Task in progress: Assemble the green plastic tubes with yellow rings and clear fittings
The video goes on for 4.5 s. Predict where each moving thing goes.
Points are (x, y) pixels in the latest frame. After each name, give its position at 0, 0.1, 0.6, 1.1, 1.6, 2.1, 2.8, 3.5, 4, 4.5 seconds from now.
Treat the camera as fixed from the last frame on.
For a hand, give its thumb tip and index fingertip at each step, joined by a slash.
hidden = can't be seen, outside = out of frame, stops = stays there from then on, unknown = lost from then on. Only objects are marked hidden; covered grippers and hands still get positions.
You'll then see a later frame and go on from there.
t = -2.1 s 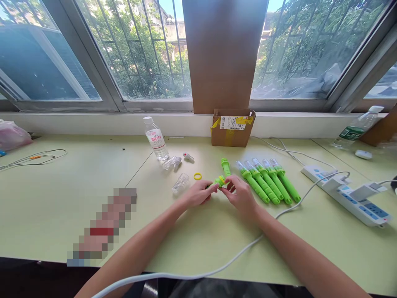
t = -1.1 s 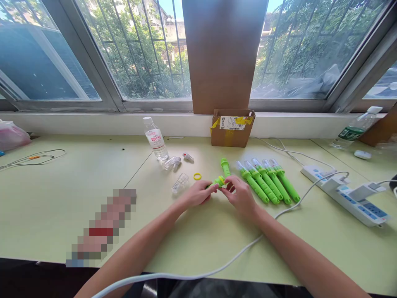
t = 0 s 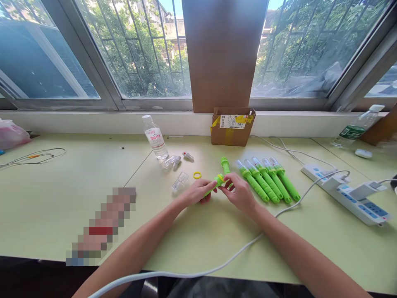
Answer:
left hand: (216, 181)/(215, 194) (216, 181)/(215, 194) (216, 181)/(216, 194) (219, 185)/(211, 192) (217, 184)/(213, 193) (216, 181)/(213, 193) (217, 187)/(210, 191) (217, 185)/(209, 194) (216, 184)/(213, 193) (222, 190)/(215, 189)

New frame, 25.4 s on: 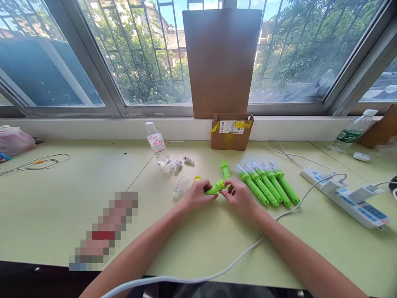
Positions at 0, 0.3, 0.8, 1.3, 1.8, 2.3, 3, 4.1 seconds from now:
left hand: (215, 195)/(208, 193) (218, 197)/(211, 195) (219, 197)/(212, 195) (220, 193)/(213, 197) (218, 194)/(211, 191) (219, 193)/(213, 194) (215, 190)/(213, 185) (216, 192)/(212, 190)

